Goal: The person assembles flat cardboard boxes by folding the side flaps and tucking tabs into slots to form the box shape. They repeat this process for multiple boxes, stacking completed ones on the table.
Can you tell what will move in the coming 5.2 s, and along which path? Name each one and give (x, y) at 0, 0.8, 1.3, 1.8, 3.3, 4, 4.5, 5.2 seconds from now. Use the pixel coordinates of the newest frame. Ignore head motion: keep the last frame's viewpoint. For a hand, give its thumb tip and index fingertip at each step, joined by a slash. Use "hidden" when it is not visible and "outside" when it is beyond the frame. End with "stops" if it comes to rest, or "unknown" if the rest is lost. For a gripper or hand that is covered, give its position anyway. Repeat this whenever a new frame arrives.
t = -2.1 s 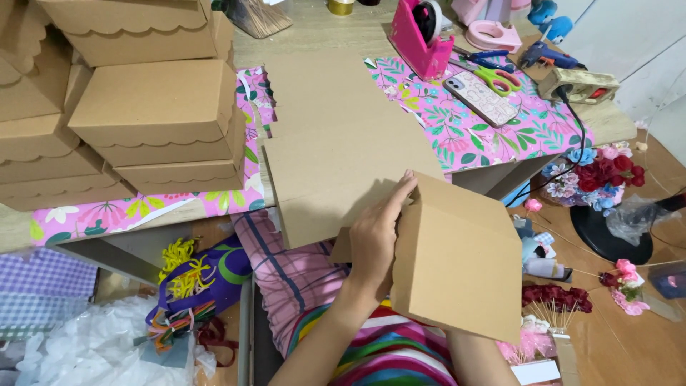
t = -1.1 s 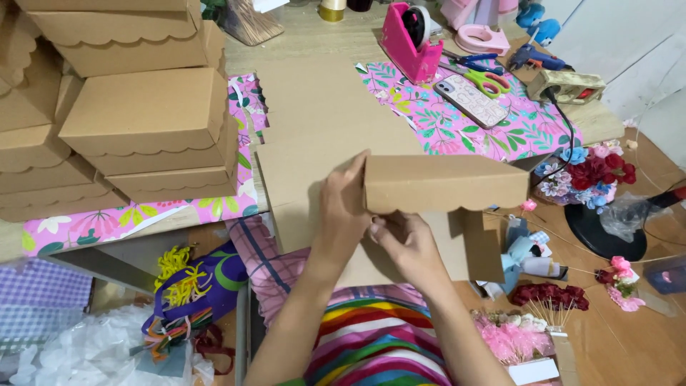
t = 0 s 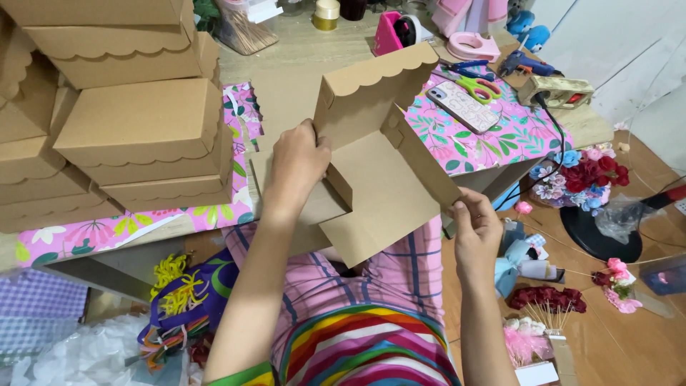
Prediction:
scalloped-lid cardboard box: (381, 161) (376, 160) (378, 157) (384, 152) (380, 139) (380, 139) (374, 129) (380, 131)
left hand: (313, 139)/(306, 130) (320, 144)/(311, 130) (323, 143)/(316, 137) (325, 142)/(317, 138) (342, 125)/(341, 171) (326, 166)/(350, 116) (403, 183)/(400, 193) (420, 188)/(420, 188)
right hand: (458, 202)/(456, 187) (439, 200)/(438, 184) (382, 236)/(387, 206) (361, 245)/(387, 198) (409, 217)/(408, 193) (440, 206)/(415, 188) (419, 201)/(418, 180) (421, 205)/(428, 210)

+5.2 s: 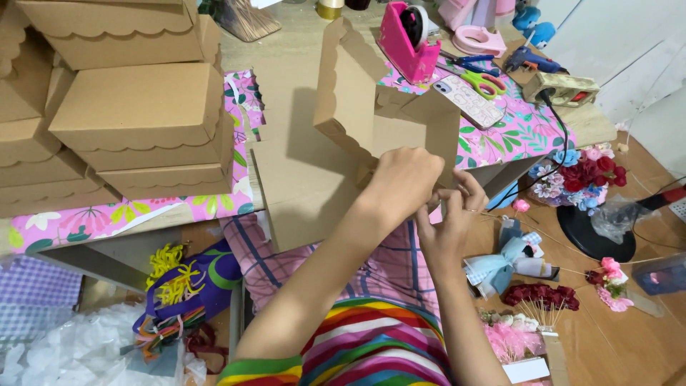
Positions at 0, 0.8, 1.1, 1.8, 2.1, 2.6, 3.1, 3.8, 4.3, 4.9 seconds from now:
scalloped-lid cardboard box: (386, 123) (386, 124) (389, 122) (393, 123) (395, 124) (386, 122) (386, 122) (388, 123) (412, 135) (407, 131)
left hand: (424, 183)/(425, 182) (415, 183)/(428, 180) (414, 182)/(436, 181) (413, 188)/(440, 182) (413, 193)/(437, 189) (415, 190)/(428, 188) (418, 192)/(429, 187) (414, 192)/(416, 198) (402, 203)/(413, 210) (357, 177)/(364, 178)
right hand: (425, 200)/(433, 205) (430, 197)/(427, 207) (428, 199)/(427, 207) (430, 198)/(429, 208) (430, 198)/(430, 208) (428, 198)/(432, 194) (431, 194)/(435, 194) (430, 189)/(470, 170) (497, 188)/(502, 171) (429, 214)/(413, 198)

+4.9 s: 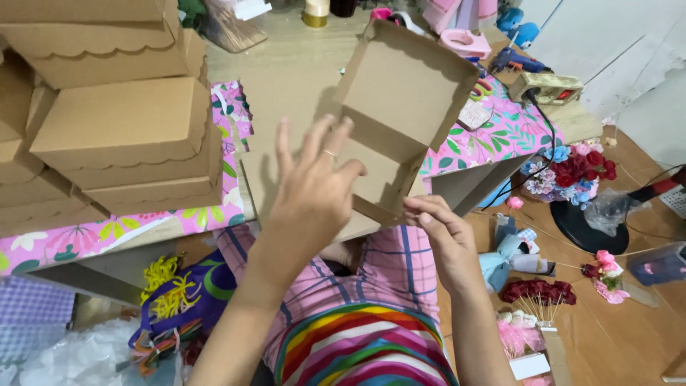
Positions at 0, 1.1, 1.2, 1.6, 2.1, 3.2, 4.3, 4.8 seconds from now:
left hand: (349, 182)/(357, 183) (392, 207)/(389, 209) (390, 207)/(388, 208) (390, 208)/(389, 209) (390, 208)/(388, 210) (388, 208)/(386, 204) (376, 208)/(394, 202) (377, 214)/(396, 208)
right hand: (422, 215)/(407, 200) (398, 215)/(394, 220) (400, 217)/(399, 221) (400, 216)/(403, 221) (402, 215)/(408, 222) (401, 213)/(403, 223) (405, 211)/(406, 221) (397, 211)/(399, 222)

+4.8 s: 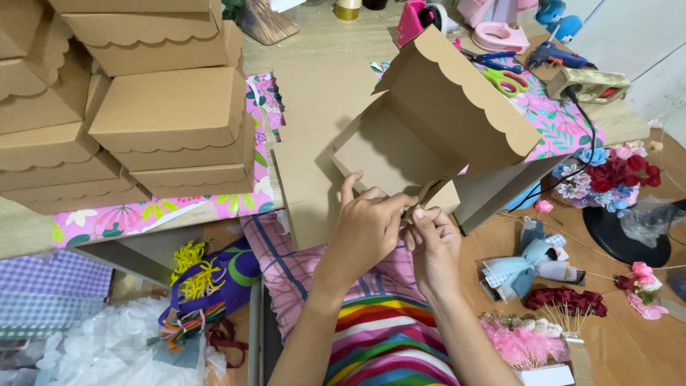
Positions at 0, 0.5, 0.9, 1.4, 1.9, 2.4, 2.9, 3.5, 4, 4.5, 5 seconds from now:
scalloped-lid cardboard box: (427, 131) (421, 134) (419, 137) (415, 132) (384, 115) (386, 121) (385, 151) (383, 149) (383, 143) stops
left hand: (396, 212)/(415, 208) (397, 207)/(411, 204) (395, 211)/(417, 205) (409, 221)/(415, 206) (422, 185)/(442, 159) (330, 177)/(319, 138) (333, 174)/(315, 141) (334, 173)/(336, 136) (412, 185)/(426, 143) (407, 170)/(421, 142) (405, 172)/(422, 146)
right hand: (417, 211)/(418, 222) (419, 211)/(418, 216) (415, 210)/(417, 214) (418, 203)/(428, 203) (431, 168)/(445, 139) (446, 100)/(488, 30) (444, 154)/(431, 124) (438, 176)/(423, 148) (437, 178)/(423, 151) (440, 178)/(424, 146) (437, 187)/(424, 154)

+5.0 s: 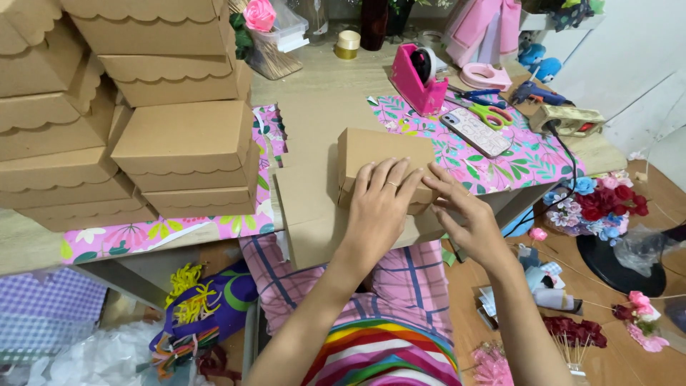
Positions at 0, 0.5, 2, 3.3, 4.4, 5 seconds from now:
scalloped-lid cardboard box: (386, 164) (389, 170) (388, 164) (201, 78) (189, 107) (189, 107)
left hand: (404, 195)/(420, 171) (368, 198)/(339, 157) (373, 207)/(357, 169) (223, 126)/(148, 94) (385, 271)/(386, 216) (390, 276)/(385, 221)
right hand: (434, 210)/(422, 178) (427, 207)/(426, 178) (405, 216)/(445, 163) (269, 147)/(260, 61) (426, 256)/(412, 215) (432, 257)/(421, 222)

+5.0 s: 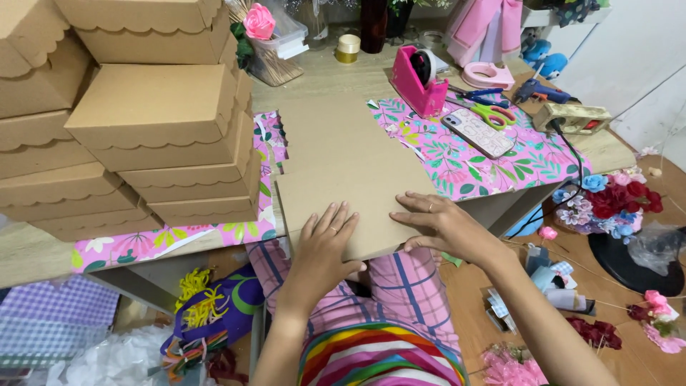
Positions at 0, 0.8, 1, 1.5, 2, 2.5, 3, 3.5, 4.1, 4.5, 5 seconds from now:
flat die-cut cardboard box blank: (354, 177) (352, 180) (356, 179) (354, 183) (352, 181) (353, 181) (356, 181) (350, 187) (386, 246) (383, 218) (369, 200)
left hand: (363, 270)/(358, 217) (363, 266)/(350, 270) (359, 242)/(342, 253) (342, 235)/(328, 243) (340, 233)/(331, 242) (341, 234)/(330, 242) (343, 235)/(330, 242) (355, 243)/(340, 251) (382, 368)/(393, 274) (398, 289)/(377, 289) (354, 225)/(326, 217)
right hand: (402, 250)/(392, 217) (449, 232)/(438, 231) (448, 219)/(439, 213) (398, 189)/(406, 159) (360, 205)/(374, 173) (378, 200)/(393, 171) (445, 179)/(458, 160) (430, 240)/(417, 200) (500, 256)/(501, 259) (478, 192)/(479, 191) (395, 183)/(397, 146)

